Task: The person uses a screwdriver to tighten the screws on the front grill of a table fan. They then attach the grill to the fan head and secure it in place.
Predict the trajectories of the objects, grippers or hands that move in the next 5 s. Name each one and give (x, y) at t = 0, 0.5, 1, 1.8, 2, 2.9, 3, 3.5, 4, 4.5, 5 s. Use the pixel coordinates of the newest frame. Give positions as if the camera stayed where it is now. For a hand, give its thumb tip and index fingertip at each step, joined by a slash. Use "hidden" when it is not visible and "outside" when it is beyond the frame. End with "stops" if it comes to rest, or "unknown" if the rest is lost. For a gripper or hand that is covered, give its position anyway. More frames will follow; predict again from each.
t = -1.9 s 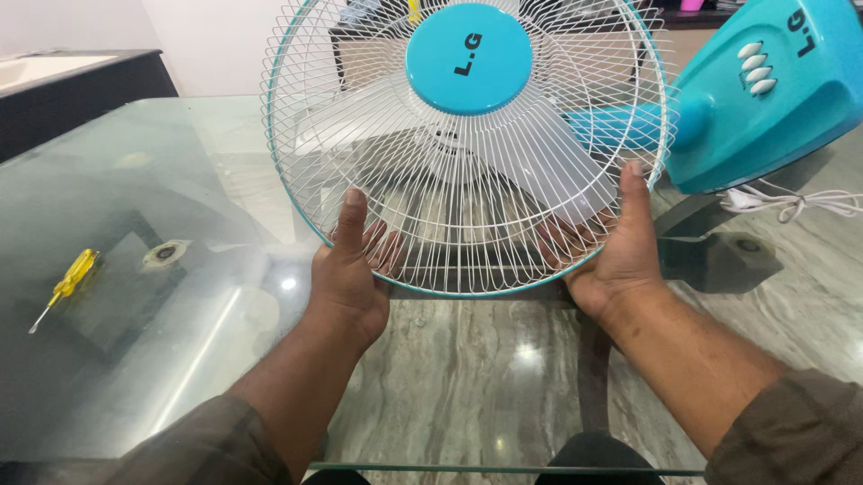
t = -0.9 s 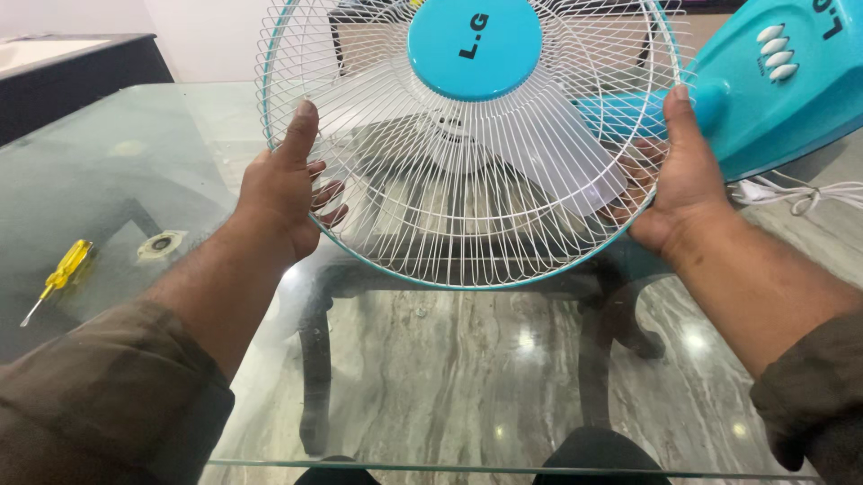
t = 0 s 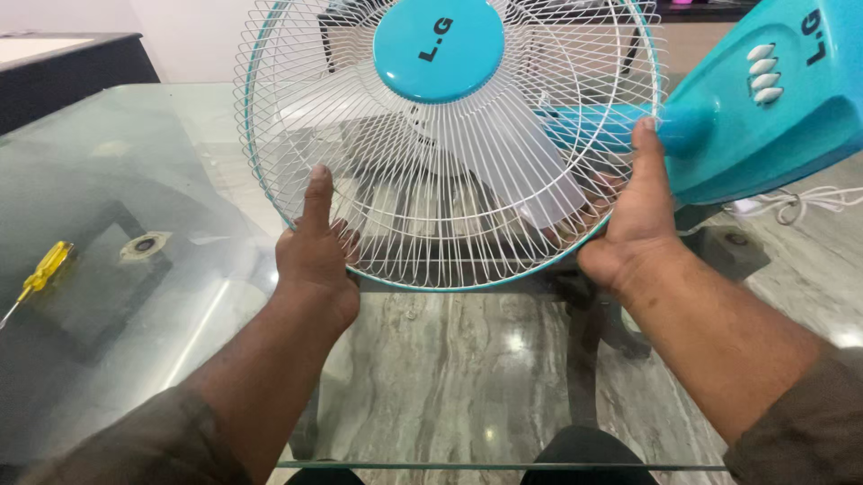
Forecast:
teal and white table fan: (512, 121) (491, 121) (487, 125) (517, 128) (503, 121) (488, 123) (480, 123) (466, 119) (407, 120) (403, 116) (402, 108)
bundled white power cord: (789, 203) (789, 203) (789, 203) (789, 203) (789, 203) (789, 203) (789, 203) (789, 203) (789, 203) (718, 211) (614, 249)
left hand: (320, 178)/(334, 196) (289, 178)/(308, 204) (288, 179)/(306, 207) (440, 300)/(428, 181) (407, 277)/(397, 167) (503, 246)/(467, 120) (543, 251)/(502, 111) (481, 182)/(446, 88) (345, 164)/(339, 146) (359, 196)/(354, 193) (400, 279)/(387, 275)
right hand: (647, 118)/(577, 130) (659, 7)/(590, 54) (645, 29)/(608, 91) (801, 21)/(762, 54) (770, 36)/(748, 64) (720, 59)/(703, 56) (702, 73)/(685, 75) (577, 133)/(632, 88) (504, 239)/(562, 147) (634, 237)/(686, 225) (533, 284)/(570, 269)

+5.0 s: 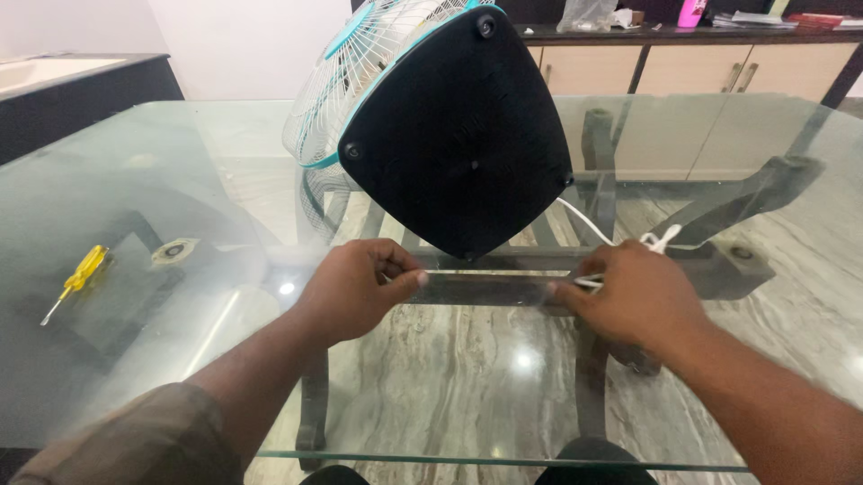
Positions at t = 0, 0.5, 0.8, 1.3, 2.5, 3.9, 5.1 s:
teal and white table fan: (438, 128) (438, 128) (438, 128) (434, 126) (363, 135) (442, 130) (471, 107)
bundled white power cord: (645, 251) (481, 328) (396, 293) (333, 204) stops
left hand: (427, 284)/(412, 281) (445, 333)/(441, 311) (327, 297)/(327, 291) (388, 227)/(321, 143) (339, 167)/(260, 136) (287, 219)/(267, 172) (425, 89)/outside
right hand: (553, 292)/(588, 278) (486, 273)/(492, 265) (566, 257)/(572, 256) (549, 194)/(588, 145) (414, 291)/(410, 206) (659, 152)/(638, 176) (680, 88)/(775, 7)

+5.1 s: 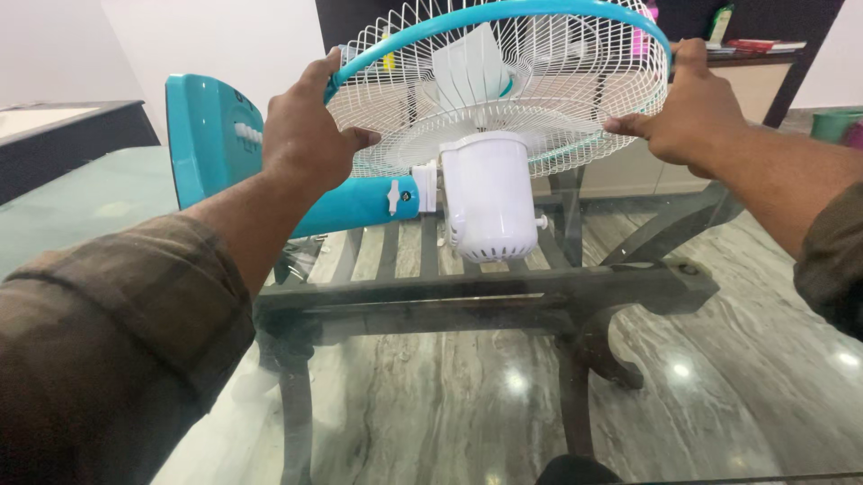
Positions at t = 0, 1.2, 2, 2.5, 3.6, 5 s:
teal and white table fan: (425, 155) (414, 181) (411, 172) (419, 166) stops
left hand: (378, 144)/(331, 56) (257, 247)/(206, 236) (270, 263)/(205, 212) (392, 240)/(374, 240) (376, 186)/(401, 199) (403, 193)/(385, 191)
right hand: (611, 131)/(683, 59) (465, 257)/(533, 208) (472, 250)/(552, 214) (463, 287)/(482, 208) (464, 256)/(539, 199) (464, 257)/(541, 204)

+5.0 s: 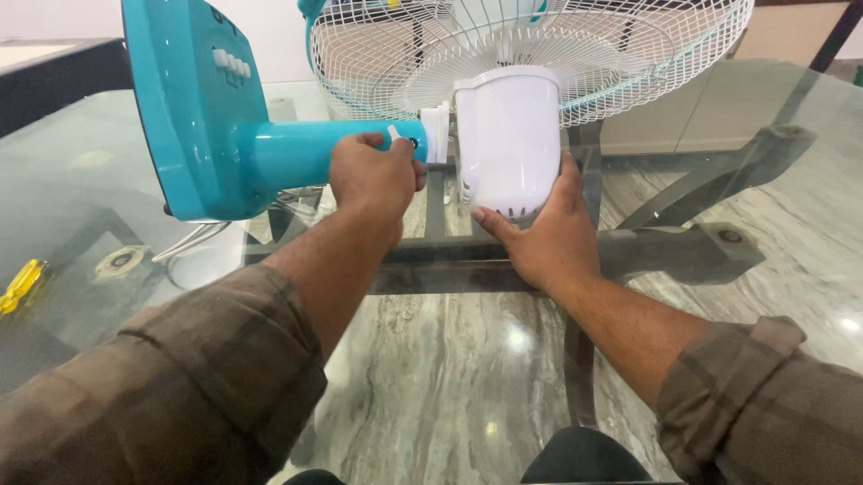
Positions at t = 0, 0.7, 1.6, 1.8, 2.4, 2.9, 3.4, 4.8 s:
left hand: (408, 137)/(387, 135) (408, 212)/(424, 155) (400, 206)/(409, 150) (419, 195)/(385, 115) (430, 198)/(410, 158) (413, 205)/(406, 160) (422, 200)/(394, 129) (404, 223)/(410, 178)
right hand: (478, 215)/(571, 153) (471, 250)/(466, 181) stops

